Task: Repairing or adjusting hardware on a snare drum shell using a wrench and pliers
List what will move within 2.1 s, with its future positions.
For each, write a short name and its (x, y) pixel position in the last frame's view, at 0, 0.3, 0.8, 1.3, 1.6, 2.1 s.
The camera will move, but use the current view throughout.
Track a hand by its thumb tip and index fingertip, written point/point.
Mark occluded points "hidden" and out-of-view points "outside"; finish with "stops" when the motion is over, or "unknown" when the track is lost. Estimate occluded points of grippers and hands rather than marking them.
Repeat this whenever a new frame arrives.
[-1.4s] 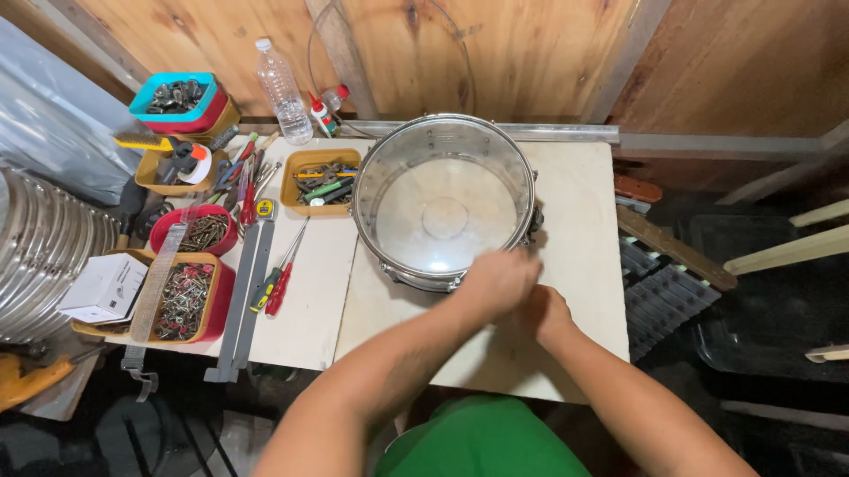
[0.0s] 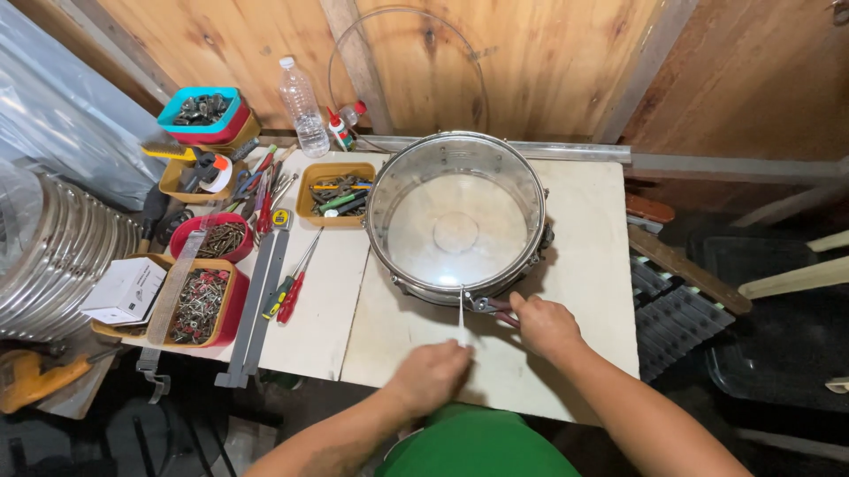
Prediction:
silver wrench: (462, 318) (464, 319) (467, 320) (457, 268) (437, 301) (461, 315)
left hand: (468, 357)/(465, 350) (518, 264)/(520, 260) (488, 382)/(472, 356) (452, 227)/(439, 238) (410, 298)/(402, 314) (461, 337)/(453, 312)
right hand: (522, 320)/(519, 312) (525, 323)/(527, 317) (513, 320)/(521, 308) (522, 319)/(519, 310) (521, 322)/(520, 313) (503, 317)/(520, 308)

